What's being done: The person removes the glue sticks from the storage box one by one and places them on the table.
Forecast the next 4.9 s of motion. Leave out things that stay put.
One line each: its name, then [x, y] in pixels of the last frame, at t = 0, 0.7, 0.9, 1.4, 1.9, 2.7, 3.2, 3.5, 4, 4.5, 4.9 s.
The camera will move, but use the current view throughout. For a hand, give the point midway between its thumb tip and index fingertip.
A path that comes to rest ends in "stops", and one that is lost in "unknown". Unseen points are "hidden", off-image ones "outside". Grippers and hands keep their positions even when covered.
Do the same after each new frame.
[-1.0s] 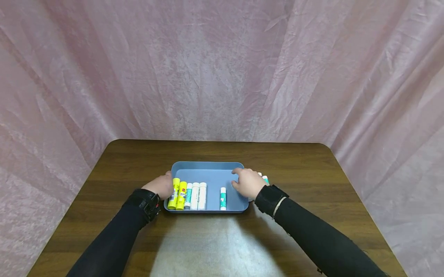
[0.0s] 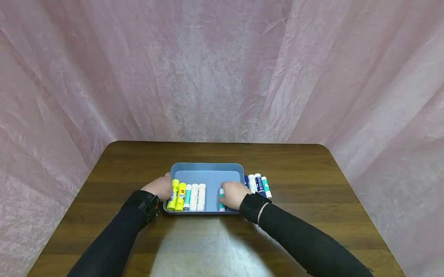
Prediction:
teal and white glue stick: [222, 199] [223, 199] [223, 199] [223, 199] [225, 197] [229, 192] [233, 189] [237, 188] [241, 185] [248, 182] [252, 181]
right hand: [219, 193] [218, 195] [218, 195] [218, 195] [220, 192] [223, 185] [227, 182] [230, 181] [234, 179] [241, 176] [246, 176]

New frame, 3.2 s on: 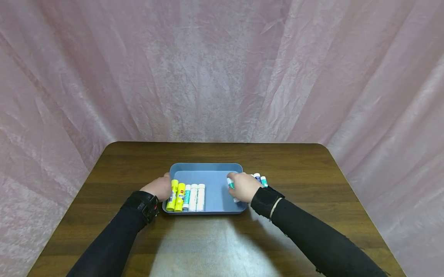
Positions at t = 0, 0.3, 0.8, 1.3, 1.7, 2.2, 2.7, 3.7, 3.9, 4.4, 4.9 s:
teal and white glue stick: [232, 189] [236, 188] [240, 185] [247, 182] [251, 181] [256, 181] [260, 181] [267, 180] [268, 181] [271, 183] [272, 184]
right hand: [226, 182] [229, 181] [234, 179] [240, 176] [245, 175] [250, 175] [255, 175] [261, 175] [263, 175] [265, 176] [267, 177]

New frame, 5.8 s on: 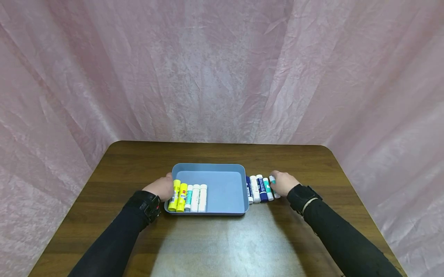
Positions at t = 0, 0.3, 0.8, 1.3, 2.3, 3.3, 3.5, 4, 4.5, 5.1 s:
right hand: [269, 179] [269, 180] [269, 180] [268, 180] [269, 176] [244, 185] stops

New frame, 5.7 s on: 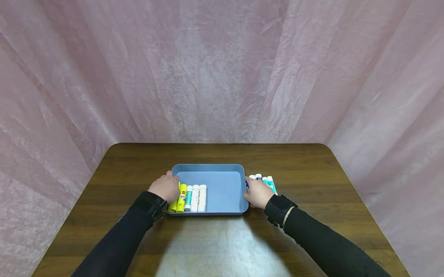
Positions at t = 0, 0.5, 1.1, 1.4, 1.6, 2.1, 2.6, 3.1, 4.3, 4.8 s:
yellow glue stick: [175, 199] [176, 201] [177, 203] [178, 203] [178, 203] [180, 198] [178, 191] [175, 187] [166, 184] [162, 184]
yellow glue stick: [182, 198] [183, 198] [186, 198] [187, 198] [187, 197] [171, 197] stops
teal and white glue stick: [189, 198] [190, 198] [193, 198] [194, 197] [194, 197] [178, 197] stops
white glue stick: [195, 198] [197, 198] [200, 197] [201, 197] [201, 197] [185, 197] stops
white glue stick: [203, 198] [205, 198] [208, 198] [210, 198] [215, 197] [238, 195] stops
left hand: [176, 185] [178, 187] [181, 189] [182, 189] [183, 189] [184, 188] [183, 181] [179, 177] [170, 173] [166, 173]

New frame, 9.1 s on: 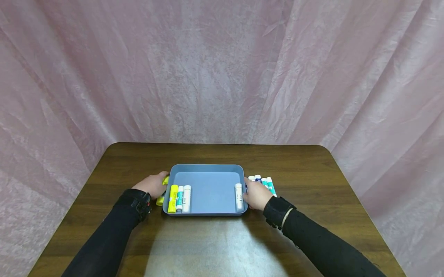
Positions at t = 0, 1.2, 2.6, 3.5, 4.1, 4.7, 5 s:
teal and white glue stick: [180, 199] [180, 199] [182, 200] [171, 210] stops
left hand: [166, 181] [167, 172] [178, 191] [179, 190] [181, 189] [180, 183] [179, 181]

